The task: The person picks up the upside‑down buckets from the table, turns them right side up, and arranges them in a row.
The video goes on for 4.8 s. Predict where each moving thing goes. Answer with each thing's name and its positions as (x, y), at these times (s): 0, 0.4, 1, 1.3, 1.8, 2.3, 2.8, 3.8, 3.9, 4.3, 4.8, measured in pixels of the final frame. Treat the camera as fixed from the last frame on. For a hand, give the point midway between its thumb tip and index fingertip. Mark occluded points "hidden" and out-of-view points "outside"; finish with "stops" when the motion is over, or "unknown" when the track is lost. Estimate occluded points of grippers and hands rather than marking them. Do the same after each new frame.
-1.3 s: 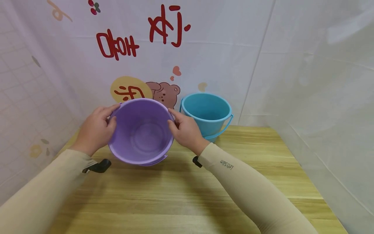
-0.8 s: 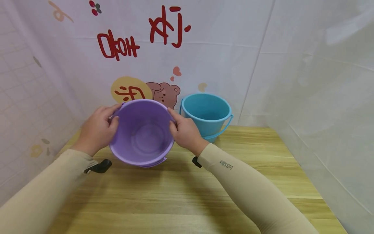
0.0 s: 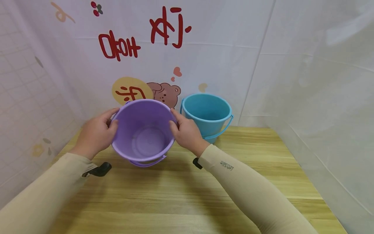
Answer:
purple plastic bucket: (144, 133) (145, 130) (146, 129) (145, 128) (146, 128) (147, 128) (145, 129) (150, 126) (150, 125) (151, 123) (153, 121)
left hand: (118, 113) (118, 111) (121, 116) (118, 115) (118, 113) (124, 113) (123, 114) (131, 116) (131, 116) (134, 114) (136, 112)
right hand: (170, 115) (167, 122) (171, 119) (169, 121) (167, 125) (167, 122) (165, 123) (165, 126) (165, 127) (166, 125) (170, 121)

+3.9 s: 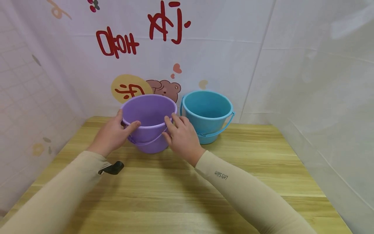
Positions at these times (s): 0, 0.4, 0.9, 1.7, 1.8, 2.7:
purple plastic bucket: (150, 124) (151, 121) (152, 119) (156, 116) stops
left hand: (130, 114) (133, 112) (134, 110) (139, 106) unknown
right hand: (164, 125) (166, 123) (170, 119) stops

